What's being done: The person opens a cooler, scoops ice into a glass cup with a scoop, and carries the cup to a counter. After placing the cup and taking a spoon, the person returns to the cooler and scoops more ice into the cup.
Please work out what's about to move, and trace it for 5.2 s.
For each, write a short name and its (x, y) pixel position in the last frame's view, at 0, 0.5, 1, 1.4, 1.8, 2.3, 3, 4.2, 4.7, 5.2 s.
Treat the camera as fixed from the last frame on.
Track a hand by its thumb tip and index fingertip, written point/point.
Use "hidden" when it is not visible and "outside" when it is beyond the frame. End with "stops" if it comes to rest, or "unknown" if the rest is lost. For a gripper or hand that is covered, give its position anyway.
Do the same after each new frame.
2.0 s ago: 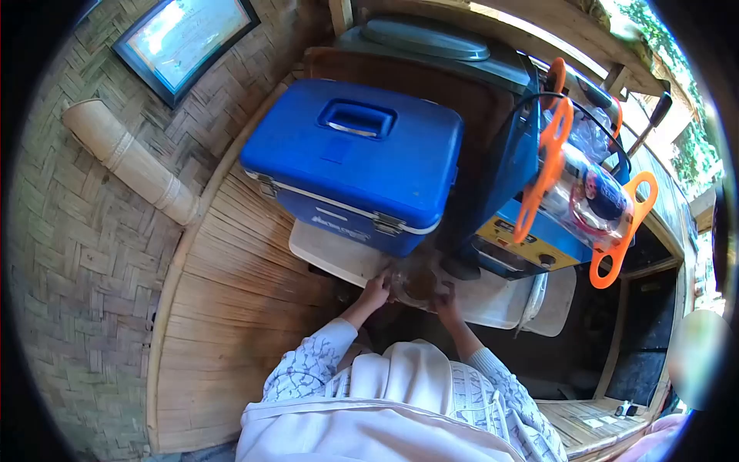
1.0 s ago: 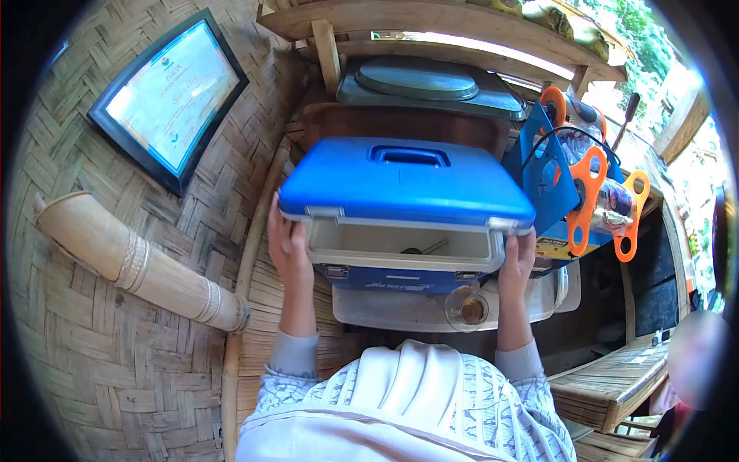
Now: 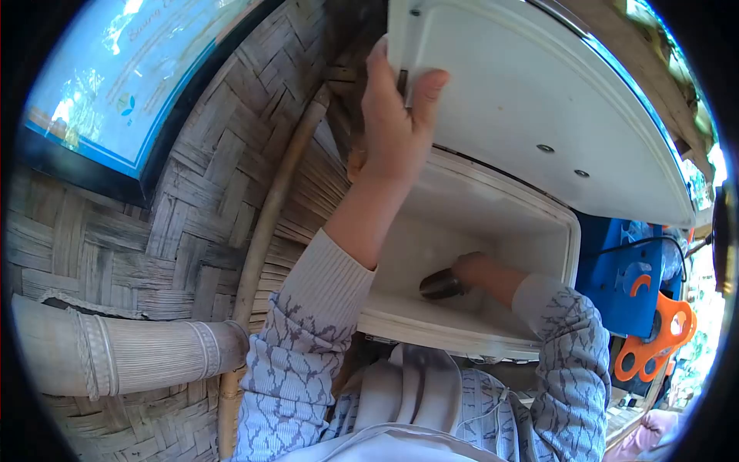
blue cooler lid: (537, 115) (543, 115) (540, 110) (539, 111) (538, 113) (539, 114) (538, 112) (536, 115) (528, 118) (500, 90)
metal ice scoop: (441, 284) (434, 278) (425, 227) (427, 236) (399, 257) (389, 272) (397, 276) (403, 284) (474, 314) (556, 385)
left hand: (447, 75)/(396, 33) (453, 81)/(402, 41) (438, 64)/(402, 35) (440, 68)/(408, 42) (435, 66)/(405, 43) (444, 73)/(409, 45) (431, 66)/(403, 47) (438, 85)/(406, 49) (422, 91)/(392, 58) (402, 77)/(372, 59)
right hand: (470, 293)/(467, 282) (466, 277)/(466, 268) (450, 234)/(452, 232) (452, 239)/(455, 239) (423, 258)/(427, 261) (413, 266)/(420, 269) (434, 275)/(438, 278) (438, 278)/(441, 276) (505, 314)/(502, 319) (570, 405)/(564, 407)

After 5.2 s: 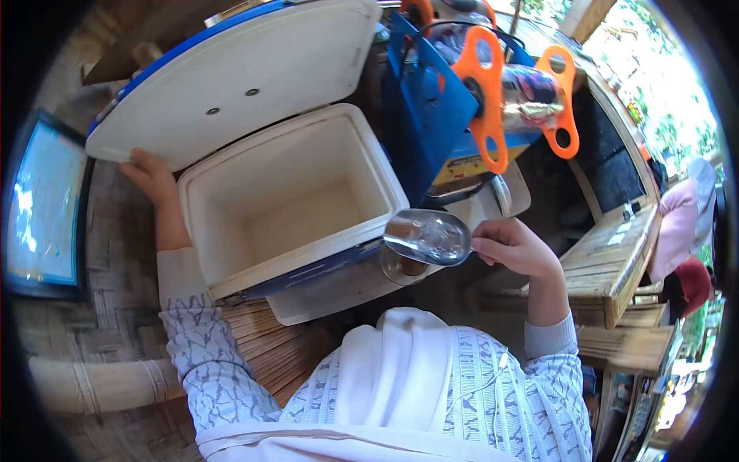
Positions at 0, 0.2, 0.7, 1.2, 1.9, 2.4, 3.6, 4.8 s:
blue cooler lid: (237, 83) (231, 82) (225, 82) (227, 79) (228, 81) (227, 81) (263, 151) (279, 185)
metal ice scoop: (428, 237) (453, 261) (427, 269) (427, 268) (423, 263) (424, 264) (318, 213) hidden
left hand: (137, 149)/(132, 149) (132, 149)/(127, 146) (130, 152)/(124, 148) (131, 150)/(128, 148) (131, 151)/(130, 150) (131, 149)/(128, 147) (164, 229)/(133, 222) (218, 295)/(181, 275)
right hand: (474, 245)/(475, 253) (489, 271)/(488, 275) (454, 280)/(452, 282) (452, 280)/(452, 279) (449, 273)/(452, 275) (451, 275)/(455, 276) (334, 205)/(330, 198) (393, 224)/(407, 185)

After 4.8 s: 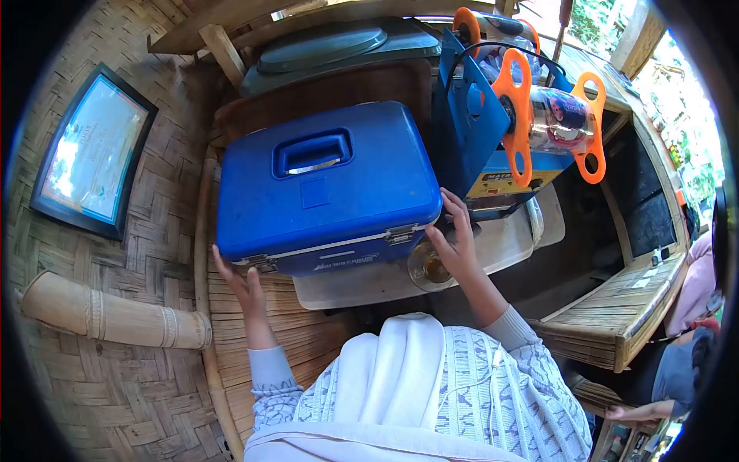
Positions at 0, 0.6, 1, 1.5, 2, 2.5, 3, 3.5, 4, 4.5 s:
blue cooler lid: (326, 179) (342, 186) stops
glass cup with saucer: (431, 268) (432, 266) (434, 267) (452, 278) (532, 339) (578, 436) outside outside hidden hidden
left hand: (250, 267)/(218, 244) (417, 277)/(410, 259) (414, 278)/(411, 256) (425, 286)/(421, 263) (494, 334)/(502, 303) (560, 418)/(573, 396) (585, 459)/(594, 449) outside outside unknown
right hand: (426, 231)/(443, 196) (434, 287)/(456, 252) (434, 286)/(453, 255) (446, 301)/(473, 270) (510, 361)/(553, 336) (559, 448)/(590, 438) outside outside unknown

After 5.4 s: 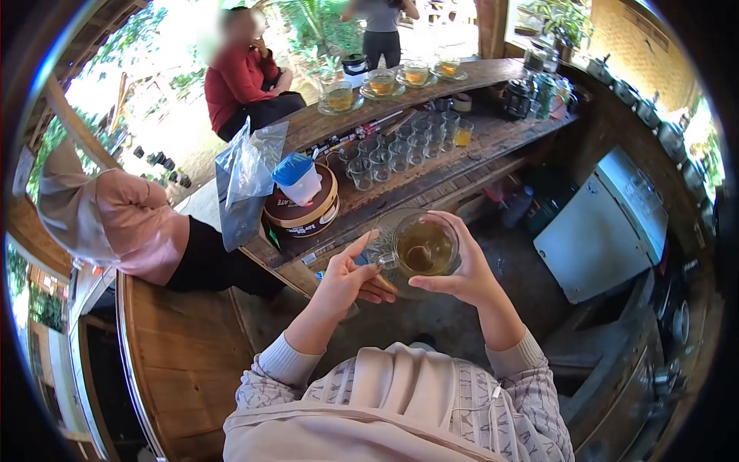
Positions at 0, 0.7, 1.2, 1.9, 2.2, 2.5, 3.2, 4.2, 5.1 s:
glass cup with saucer: (418, 249) (365, 165) (306, 109) (296, 116) stops
left hand: (377, 265)/(376, 234) (338, 186)/(327, 168) (283, 124)/(280, 117) (282, 126)/(276, 123) (282, 129)/(278, 127) (283, 130)/(279, 127) (284, 129)/(278, 129) (301, 112)/(296, 111) (381, 138)/(379, 141)
right hand: (415, 283)/(433, 213) (374, 174)/(363, 123) (306, 104)/(304, 77) (303, 105)/(293, 91) (302, 107)/(293, 95) (302, 109)/(294, 97) (303, 111)/(294, 96) (351, 103)/(339, 82) (417, 143)/(414, 132)

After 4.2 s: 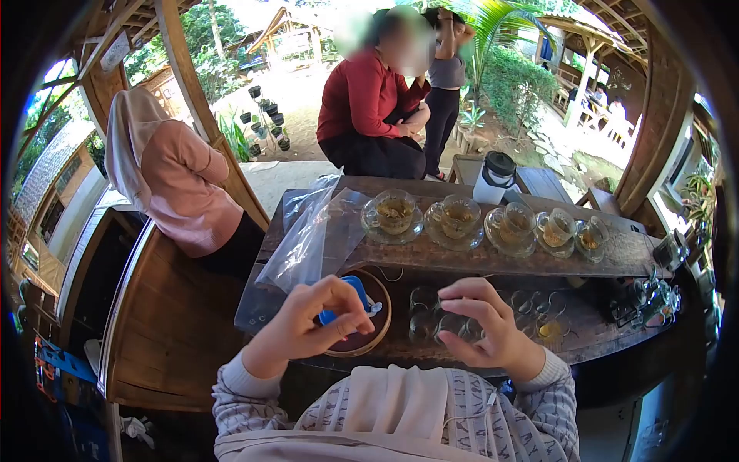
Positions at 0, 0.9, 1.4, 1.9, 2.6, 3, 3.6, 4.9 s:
left hand: (361, 317)/(355, 310) (452, 368)/(447, 368) (561, 448)/(557, 451) (612, 460)/outside (656, 359)/(655, 363) (671, 338)/(669, 343) (686, 314)/(684, 323) (684, 306)/(683, 317)
right hand: (442, 334)/(446, 303) (484, 395)/(493, 380) outside/(583, 458) outside (664, 391)/(666, 387) (676, 367)/(677, 364) (707, 295)/(707, 291) unknown

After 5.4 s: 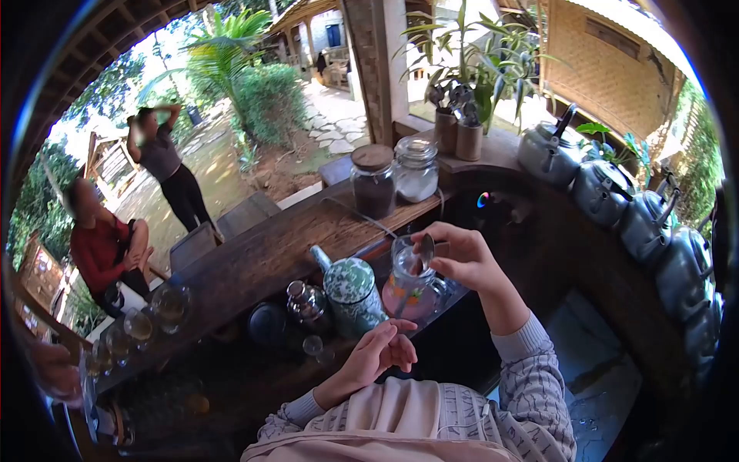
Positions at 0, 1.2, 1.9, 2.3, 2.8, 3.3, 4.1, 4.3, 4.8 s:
metal spoon: (420, 263) (184, 424) (136, 440) (117, 392) (91, 386) (88, 383) (96, 371) stops
left hand: (389, 324)/(413, 326) (205, 454)/(215, 446) outside (130, 420)/(141, 423) (79, 408)/(83, 405) (87, 377)/(74, 356) (88, 370)/(72, 346) stops
right hand: (433, 262)/(417, 237) (196, 453)/(196, 451) (147, 461)/outside (123, 414)/(125, 414) (97, 406)/(98, 407) (94, 399)/(93, 389) (98, 379)/(99, 372) stops

